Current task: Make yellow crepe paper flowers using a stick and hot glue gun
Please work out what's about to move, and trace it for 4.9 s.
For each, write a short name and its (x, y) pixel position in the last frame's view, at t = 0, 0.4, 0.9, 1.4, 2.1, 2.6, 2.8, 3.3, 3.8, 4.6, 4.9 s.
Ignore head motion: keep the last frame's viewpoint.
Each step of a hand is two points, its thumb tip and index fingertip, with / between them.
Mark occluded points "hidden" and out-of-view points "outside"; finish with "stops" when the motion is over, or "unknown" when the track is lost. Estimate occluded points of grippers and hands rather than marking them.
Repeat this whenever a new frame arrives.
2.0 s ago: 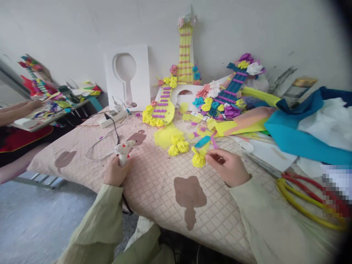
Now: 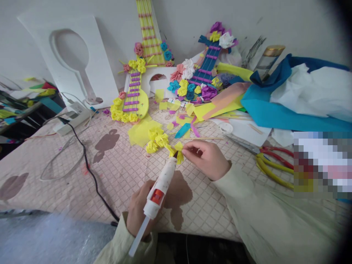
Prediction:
white hot glue gun: (161, 187) (162, 188) (163, 188) (161, 187) (90, 168) (81, 160) stops
left hand: (162, 193)/(160, 192) (160, 194)/(162, 191) (161, 193)/(161, 188) (161, 193)/(160, 188) (122, 183)/(122, 176) (93, 165)/(90, 174) unknown

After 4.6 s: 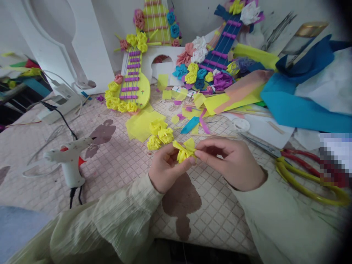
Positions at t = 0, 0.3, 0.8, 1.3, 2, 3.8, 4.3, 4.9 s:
yellow crepe paper flower: (185, 150) (185, 151) (183, 149) (180, 146) (179, 145) (176, 139) (183, 142) (200, 140)
thin wooden stick: (203, 151) (204, 152) (203, 150) (202, 148) (202, 149) (208, 147) (217, 140) (226, 140)
left hand: (196, 160)/(192, 154) (194, 160)/(192, 154) (193, 157)/(189, 151) (187, 152)/(184, 147) (184, 151)/(184, 148) (181, 146)/(180, 140) (188, 149)/(189, 137) (213, 145)/(204, 139)
right hand: (197, 152)/(197, 153) (196, 154)/(197, 154) (198, 152)/(198, 153) (201, 150)/(196, 149) (204, 148)/(197, 152) (204, 154)/(193, 154) (205, 145)/(203, 136) (211, 137)/(210, 142)

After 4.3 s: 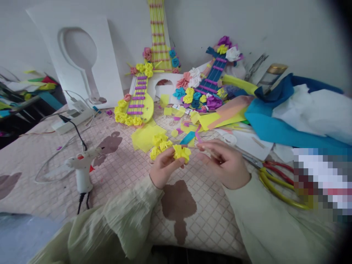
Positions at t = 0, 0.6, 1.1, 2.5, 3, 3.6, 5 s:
yellow crepe paper flower: (181, 153) (195, 152) (193, 155) (198, 164) (196, 162) (193, 163) (190, 163)
thin wooden stick: (208, 153) (215, 152) (213, 153) (211, 156) (212, 155) (214, 157) (209, 157)
left hand: (185, 159)/(186, 149) (204, 156)/(199, 151) (201, 156)/(197, 151) (195, 155)/(194, 162) (202, 163)/(197, 161) (198, 164)/(199, 158) (193, 157)/(195, 158)
right hand: (199, 156)/(197, 149) (203, 150)/(203, 154) (200, 153)/(199, 155) (198, 155)/(207, 164) (201, 154)/(202, 161) (202, 156)/(203, 160) (202, 156)/(194, 155)

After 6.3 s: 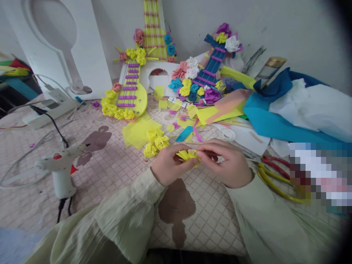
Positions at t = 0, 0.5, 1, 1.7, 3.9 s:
white hot glue gun: (61, 164) (61, 164) (61, 164) (61, 164) (40, 179)
thin wooden stick: (210, 154) (209, 154) (207, 156) (207, 154) (202, 155)
left hand: (197, 161)/(194, 155) (195, 161)/(196, 154) (193, 158)/(196, 158) (193, 158)/(196, 155) (76, 181)/(76, 178)
right hand: (201, 152)/(198, 154) (200, 155)/(198, 154) (197, 159)/(198, 158) (200, 155)/(196, 155) (197, 157)/(192, 159)

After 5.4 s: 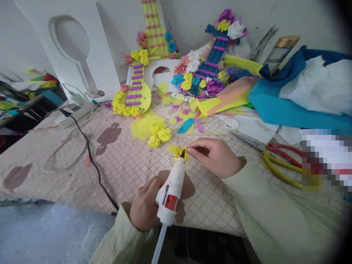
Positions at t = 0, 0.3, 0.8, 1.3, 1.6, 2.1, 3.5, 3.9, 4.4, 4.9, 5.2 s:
white hot glue gun: (173, 191) (173, 191) (173, 191) (174, 191) (174, 190) (172, 190) (87, 151) (90, 150) stops
left hand: (171, 193)/(167, 193) (170, 193)/(166, 195) (170, 194)/(167, 193) (168, 191)/(168, 190) (169, 192)/(168, 189) (167, 192)/(168, 186) (89, 161)/(84, 163) (143, 175)/(145, 172) (192, 151)/(188, 148) (189, 154)/(186, 150) (188, 155)/(186, 152)

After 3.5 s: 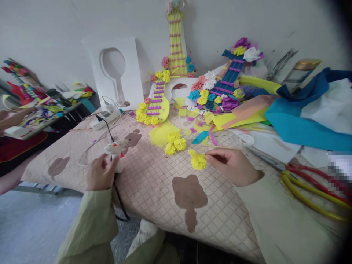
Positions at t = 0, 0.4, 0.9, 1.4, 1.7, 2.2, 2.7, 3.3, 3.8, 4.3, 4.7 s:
yellow crepe paper flower: (198, 160) (198, 161) (197, 157) (196, 160) (195, 160) (195, 159) (193, 157) (192, 156) (191, 155) stops
left hand: (116, 160)/(111, 161) (162, 177)/(163, 175) (207, 161)/(202, 158) (203, 164)/(200, 160) (203, 164)/(200, 162) (203, 166)/(202, 159) (200, 161)/(198, 157) (199, 158)/(197, 156) (198, 157)/(197, 154) (197, 157)/(196, 154) (198, 158)/(197, 149)

